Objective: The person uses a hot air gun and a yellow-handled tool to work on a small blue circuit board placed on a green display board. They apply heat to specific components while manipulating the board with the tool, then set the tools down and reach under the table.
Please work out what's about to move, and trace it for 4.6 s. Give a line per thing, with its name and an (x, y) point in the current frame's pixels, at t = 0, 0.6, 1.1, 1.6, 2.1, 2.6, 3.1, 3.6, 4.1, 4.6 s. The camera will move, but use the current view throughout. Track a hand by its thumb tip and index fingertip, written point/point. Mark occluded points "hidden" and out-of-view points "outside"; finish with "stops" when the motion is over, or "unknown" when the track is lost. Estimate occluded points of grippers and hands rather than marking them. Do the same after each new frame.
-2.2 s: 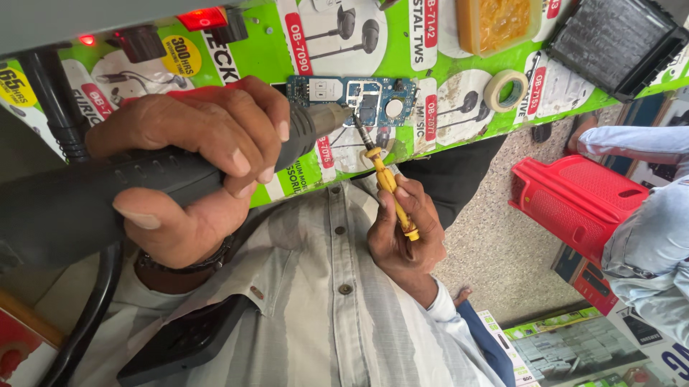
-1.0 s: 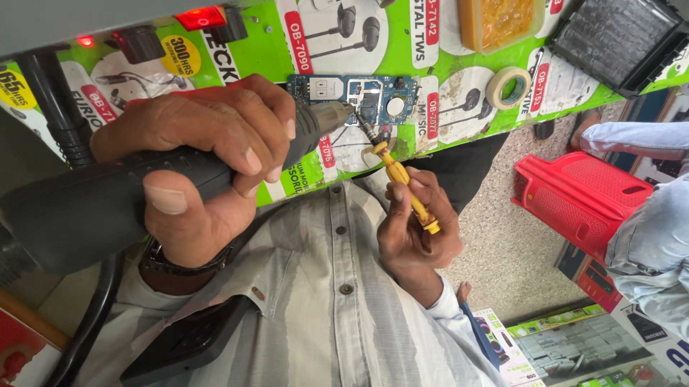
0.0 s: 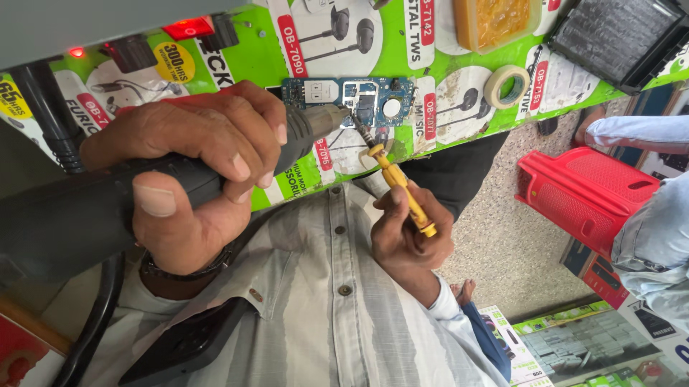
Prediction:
black hot air gun: (151, 193) (160, 184) (149, 190) (176, 184) (175, 189) (168, 199) (170, 200) (160, 189) (159, 191) (151, 193)
yellow-handled screwdriver: (392, 174) (372, 176) (391, 173) (376, 173) (375, 174) (418, 179) (391, 176) (390, 173) stops
left hand: (151, 199)/(234, 168) (147, 192)/(233, 162) (157, 195)/(238, 161) (160, 204)/(243, 167) (157, 203)/(241, 168) (142, 204)/(227, 170) (144, 201)/(226, 163) (117, 206)/(215, 159) (130, 204)/(221, 158) (130, 197)/(223, 161)
right hand: (400, 189)/(413, 188) (370, 192)/(392, 195) (399, 189)/(408, 197) (378, 189)/(391, 191) (371, 189)/(391, 198) (426, 199)/(433, 204) (396, 191)/(410, 198) (394, 185)/(407, 193) (394, 183)/(407, 189) (396, 179)/(411, 191)

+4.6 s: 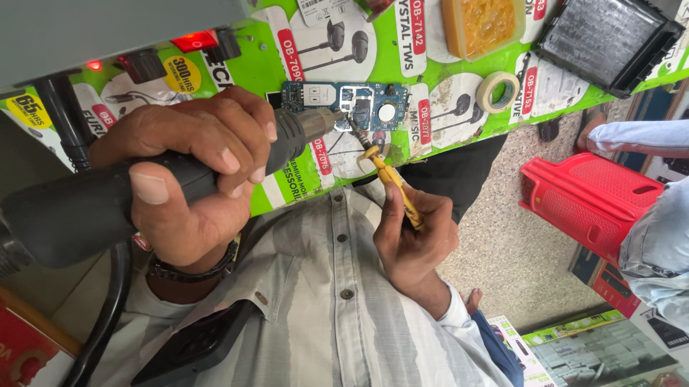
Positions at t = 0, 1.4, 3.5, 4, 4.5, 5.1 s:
black hot air gun: (159, 188) (165, 187) (164, 208) (174, 208) (168, 217) (149, 198)
yellow-handled screwdriver: (386, 174) (361, 181) hidden hidden hidden hidden
left hand: (141, 189)/(225, 162) (160, 173)/(229, 162) (163, 190)/(221, 184) (169, 188)/(226, 178) (168, 193)/(227, 182) (156, 179)/(215, 176)
right hand: (393, 184)/(409, 195) (352, 194)/(365, 209) outside unknown

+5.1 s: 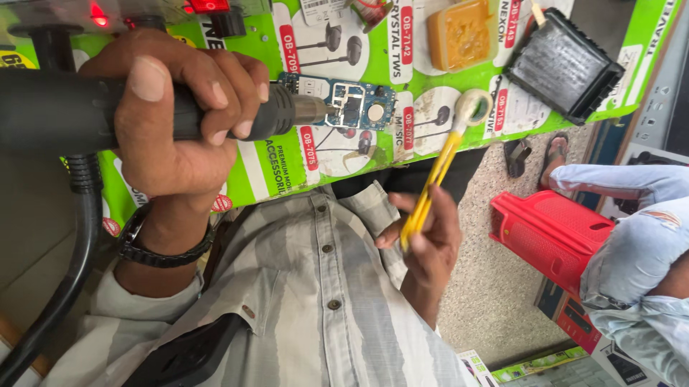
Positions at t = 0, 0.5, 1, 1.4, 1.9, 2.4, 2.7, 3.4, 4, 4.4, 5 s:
black hot air gun: (140, 111) (136, 110) (126, 114) (118, 112) (116, 111) (117, 107) (120, 109) (122, 109) (123, 108) (122, 98) (123, 76)
yellow utility knife: (433, 185) (409, 215) (352, 187) (349, 186) (349, 194) (345, 182) (343, 186) (354, 187) (342, 186) (354, 188) (343, 189)
left hand: (152, 80)/(206, 113) (144, 67)/(205, 103) (152, 72)/(211, 105) (143, 74)/(202, 103) (144, 69)/(199, 99) (137, 69)/(198, 101) (138, 69)/(200, 103) (142, 67)/(203, 99) (141, 69)/(205, 100) (141, 57)/(205, 95) (99, 39)/(181, 98)
right hand: (416, 237)/(443, 183) (429, 236)/(420, 214) (349, 197)/(359, 188) (345, 192)/(351, 185) (351, 197)/(355, 195) (346, 188)/(354, 188) (341, 190)/(349, 189) (355, 188)/(358, 189) (338, 191)/(346, 193) (352, 190)/(359, 191) (341, 199)/(353, 194)

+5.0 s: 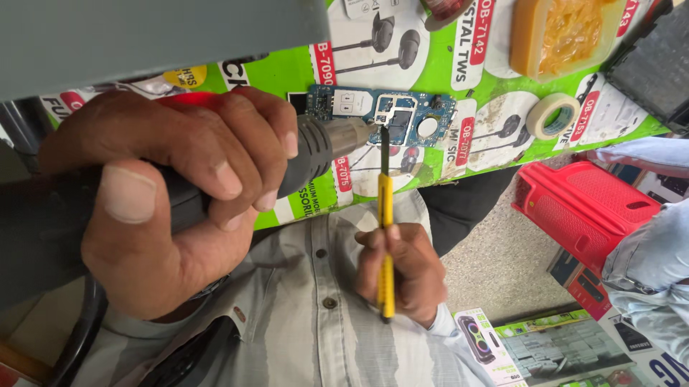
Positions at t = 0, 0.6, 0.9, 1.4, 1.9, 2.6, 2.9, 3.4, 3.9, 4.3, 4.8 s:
black hot air gun: (156, 204) (157, 214) (166, 214) (165, 223) (158, 233) (169, 240) (175, 265) (192, 259) (181, 268) (180, 279) (189, 279)
yellow utility knife: (385, 224) (420, 218) (406, 214) (428, 197) (410, 211) (422, 219) (404, 219) (405, 211) (410, 215) (412, 215) (416, 216)
left hand: (124, 187)/(225, 194) (123, 205)/(227, 199) (147, 196)/(238, 200) (155, 203)/(240, 199) (159, 215)/(242, 210) (177, 223)/(256, 216) (186, 259)/(263, 211) (209, 254)/(269, 207) (207, 255)/(274, 211) (217, 279)/(282, 219) (222, 288)/(286, 221)
right hand: (382, 234)/(398, 232) (425, 239)/(435, 230) (406, 230)/(421, 224) (446, 214)/(438, 207) (418, 226)/(424, 219) (427, 239)/(438, 227) (400, 231)/(410, 228) (395, 223)/(406, 218) (399, 224)/(409, 220) (403, 226)/(414, 224) (406, 227)/(419, 223)

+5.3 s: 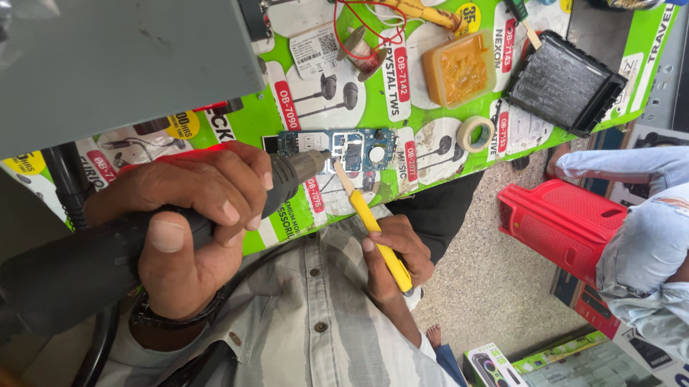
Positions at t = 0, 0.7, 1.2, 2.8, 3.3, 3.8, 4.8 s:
black hot air gun: (149, 241) (153, 238) (145, 240) (240, 144) hidden hidden (228, 177)
yellow utility knife: (372, 227) (403, 223) (359, 231) (343, 237) (341, 233) (342, 238) (336, 232)
left hand: (170, 230)/(227, 213) (173, 221)/(226, 211) (164, 224)/(223, 216) (148, 216)/(171, 209) unknown
right hand: (368, 239)/(375, 234) (418, 250)/(423, 225) (362, 251)/(368, 230) (344, 265)/(354, 240) (340, 262)/(351, 233) (343, 264)/(353, 236) (341, 252)/(349, 228)

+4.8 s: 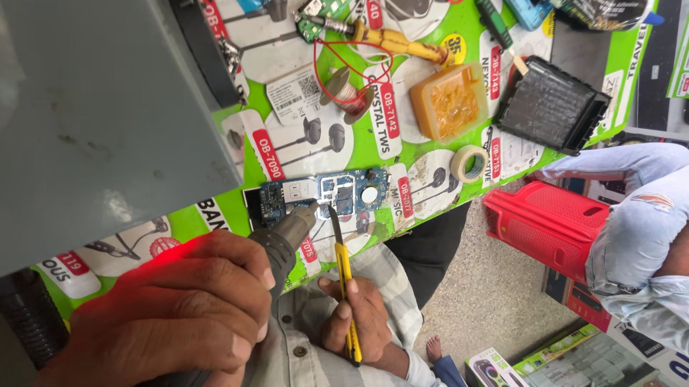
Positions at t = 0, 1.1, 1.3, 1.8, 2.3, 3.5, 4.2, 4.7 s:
black hot air gun: (253, 285) outside outside outside outside outside outside outside
yellow utility knife: (346, 282) (425, 263) (472, 239) (495, 252) (465, 212) (487, 189) (682, 66) (682, 66)
left hand: (244, 375)/(230, 342) outside/(221, 346) outside/(241, 355) outside/(228, 371) outside/(231, 368) outside/(239, 353) outside outside
right hand: (352, 301)/(359, 279) (439, 288)/(436, 258) (480, 254)/(475, 234) (509, 233)/(489, 214) (456, 201)/(463, 183) (489, 184)/(581, 176) outside (272, 117)/(328, 35)

